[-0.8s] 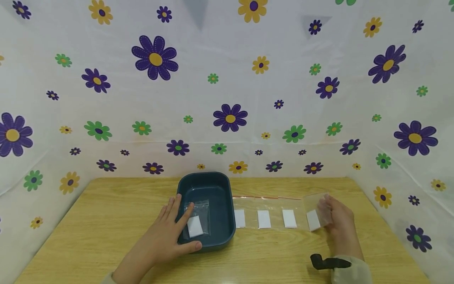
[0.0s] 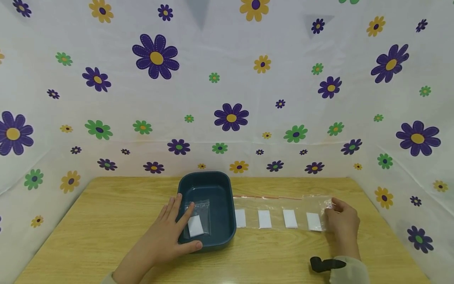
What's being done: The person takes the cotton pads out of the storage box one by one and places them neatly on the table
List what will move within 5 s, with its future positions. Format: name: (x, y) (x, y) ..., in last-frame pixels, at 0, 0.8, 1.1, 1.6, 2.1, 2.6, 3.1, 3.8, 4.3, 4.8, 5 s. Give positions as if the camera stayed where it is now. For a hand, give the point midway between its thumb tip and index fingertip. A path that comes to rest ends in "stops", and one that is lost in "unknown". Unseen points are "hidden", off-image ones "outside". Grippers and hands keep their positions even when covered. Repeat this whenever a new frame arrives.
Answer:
right hand: (317, 200) (314, 195) (303, 188) (273, 184) (245, 176) (226, 182) (220, 184) (205, 189) stops

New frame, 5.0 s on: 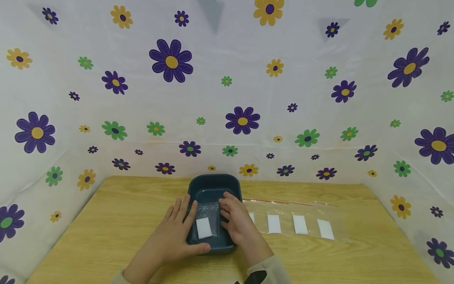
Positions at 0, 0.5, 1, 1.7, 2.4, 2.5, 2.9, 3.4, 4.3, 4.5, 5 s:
cotton pad in clear zip bag: (206, 221) (206, 221) (205, 218) (204, 219) (207, 209) (208, 208) (211, 207) (214, 206) (237, 206) (245, 206) (263, 205)

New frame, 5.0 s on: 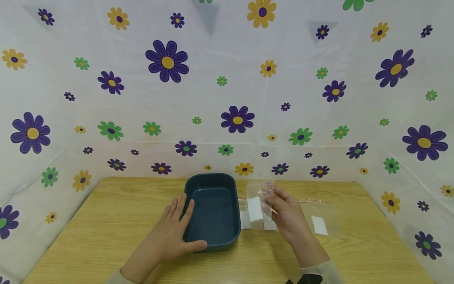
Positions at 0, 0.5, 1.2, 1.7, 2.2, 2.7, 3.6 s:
cotton pad in clear zip bag: (259, 203) (278, 204) (302, 205) (316, 207) (327, 210) (336, 213) hidden
right hand: (258, 186) (276, 188) (298, 191) (311, 190) (321, 193) (327, 195) unknown

